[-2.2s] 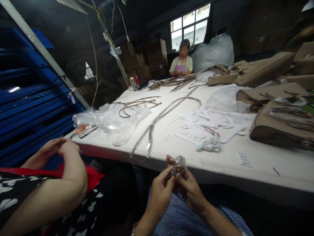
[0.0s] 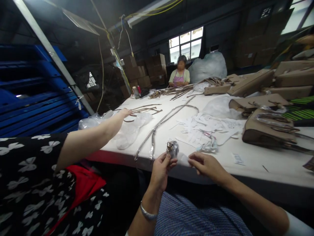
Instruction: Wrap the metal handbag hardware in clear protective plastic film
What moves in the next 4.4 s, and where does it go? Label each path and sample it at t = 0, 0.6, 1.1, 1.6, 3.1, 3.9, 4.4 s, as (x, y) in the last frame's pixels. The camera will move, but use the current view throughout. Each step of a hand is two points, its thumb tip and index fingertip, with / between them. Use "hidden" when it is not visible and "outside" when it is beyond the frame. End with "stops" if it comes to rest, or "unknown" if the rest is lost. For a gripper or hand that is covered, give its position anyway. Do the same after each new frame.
coiled tan strap with gold clasps in clear film: (172, 149) (186, 151) (190, 150) (191, 152) (188, 154) stops
white paper tie strip: (183, 158) (193, 170) (192, 170) (194, 173) (189, 150) stops
left hand: (172, 153)/(174, 152) (183, 156)/(186, 150) (184, 156)/(188, 149) (185, 157)/(189, 152) (187, 153)/(189, 150) (185, 151)/(188, 150) (188, 150)/(187, 146)
right hand: (188, 160)/(189, 164) (186, 156)/(181, 152) (188, 155)/(185, 152) (187, 155)/(185, 156) (190, 150)/(189, 156) (188, 152)/(191, 158) (190, 152)/(187, 147)

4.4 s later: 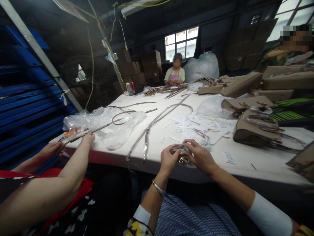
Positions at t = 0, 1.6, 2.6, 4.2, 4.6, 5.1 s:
coiled tan strap with gold clasps in clear film: (182, 155) (280, 105) hidden hidden hidden hidden
long tan strap with gold buckle in clear film: (157, 120) (152, 125) (163, 133) (150, 165) (139, 199) (143, 182)
left hand: (182, 150)/(181, 146) (149, 152)/(147, 147) (165, 152)/(165, 155) (103, 163)/(99, 160) (134, 175)/(138, 170) (144, 180)/(150, 180)
right hand: (184, 152)/(181, 147) (293, 111)/(288, 101) (165, 162)/(164, 166) (148, 143)/(146, 145) (143, 224)/(140, 233) (157, 219)/(153, 215)

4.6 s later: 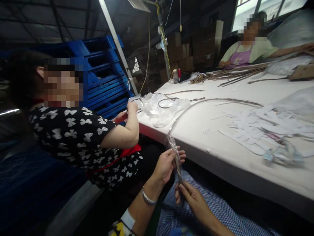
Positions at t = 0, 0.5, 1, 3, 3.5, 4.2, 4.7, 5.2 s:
long tan strap with gold buckle in clear film: (178, 167) (184, 156) (202, 184) hidden hidden (192, 170) (196, 167) (197, 181)
left hand: (177, 148)/(179, 146) (186, 153)/(190, 157) (202, 183)/(198, 193) unknown
right hand: (178, 185)/(174, 189) (192, 188)/(187, 184) (202, 183)/(206, 194) unknown

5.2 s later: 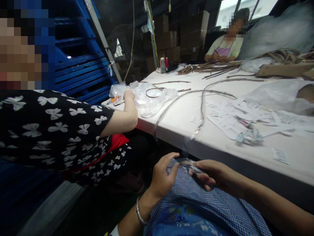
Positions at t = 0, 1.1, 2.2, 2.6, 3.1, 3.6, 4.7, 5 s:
long tan strap with gold buckle in clear film: (186, 165) (189, 162) (215, 140) (207, 147) (204, 151) (211, 146) (214, 157) (213, 158)
left hand: (178, 163)/(179, 154) (179, 157)/(180, 169) (200, 161)/(205, 164) (203, 161)/(204, 176) (196, 154)/(208, 173) (204, 155)/(207, 144) unknown
right hand: (194, 163)/(191, 174) (194, 170)/(194, 170) (223, 148)/(208, 134) (204, 159)/(196, 147) (201, 162)/(194, 150) (208, 152)/(204, 137) (211, 171)/(204, 151) (218, 161)/(206, 149)

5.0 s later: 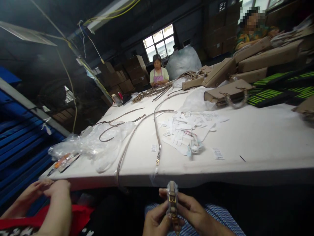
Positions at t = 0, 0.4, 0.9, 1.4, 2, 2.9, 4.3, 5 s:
long tan strap with gold buckle in clear film: (172, 200) (158, 189) (155, 193) (152, 190) (147, 151) (158, 132) (159, 138) (169, 148)
white paper tie strip: hidden hidden hidden (170, 129) (164, 126) (172, 121) (168, 157) (190, 136)
left hand: (174, 211)/(178, 204) (161, 198)/(163, 192) (156, 204)/(159, 196) (151, 197)/(157, 188) (147, 155)/(153, 153) (162, 131)/(164, 133) (163, 141)/(165, 141) (173, 153)/(173, 156)
right hand: (175, 204)/(164, 190) (181, 183)/(177, 178) (178, 147)/(177, 151) (171, 133)/(169, 133) (164, 127)/(165, 128) (174, 122)/(170, 118) (170, 160)/(166, 154) (188, 141)/(185, 141)

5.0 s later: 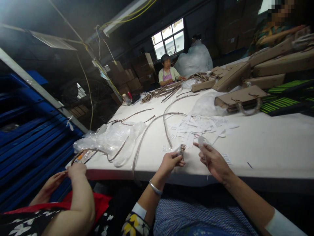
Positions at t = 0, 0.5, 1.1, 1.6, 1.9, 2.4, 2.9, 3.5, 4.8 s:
long tan strap with gold buckle in clear film: (181, 151) (185, 151) (192, 154) (188, 153) (183, 155) (183, 158) stops
white paper tie strip: (201, 143) (189, 158) (196, 175) (196, 175) (194, 178) (189, 165) (186, 160) (184, 159) (185, 156)
left hand: (186, 156)/(184, 159) (188, 156)/(189, 157) (188, 161)/(191, 155) (189, 162)/(187, 149) (184, 163)/(187, 154) (184, 166)/(183, 152) (185, 163)/(187, 156) (182, 156)/(184, 155) (183, 156)/(183, 155)
right hand: (200, 147)/(196, 147) (189, 156)/(187, 159) (190, 158)/(186, 156) (191, 158)/(188, 157) (187, 163)/(184, 161) (192, 168)/(187, 166) (191, 161)/(187, 159) (187, 157)/(186, 160) (186, 158)/(182, 150)

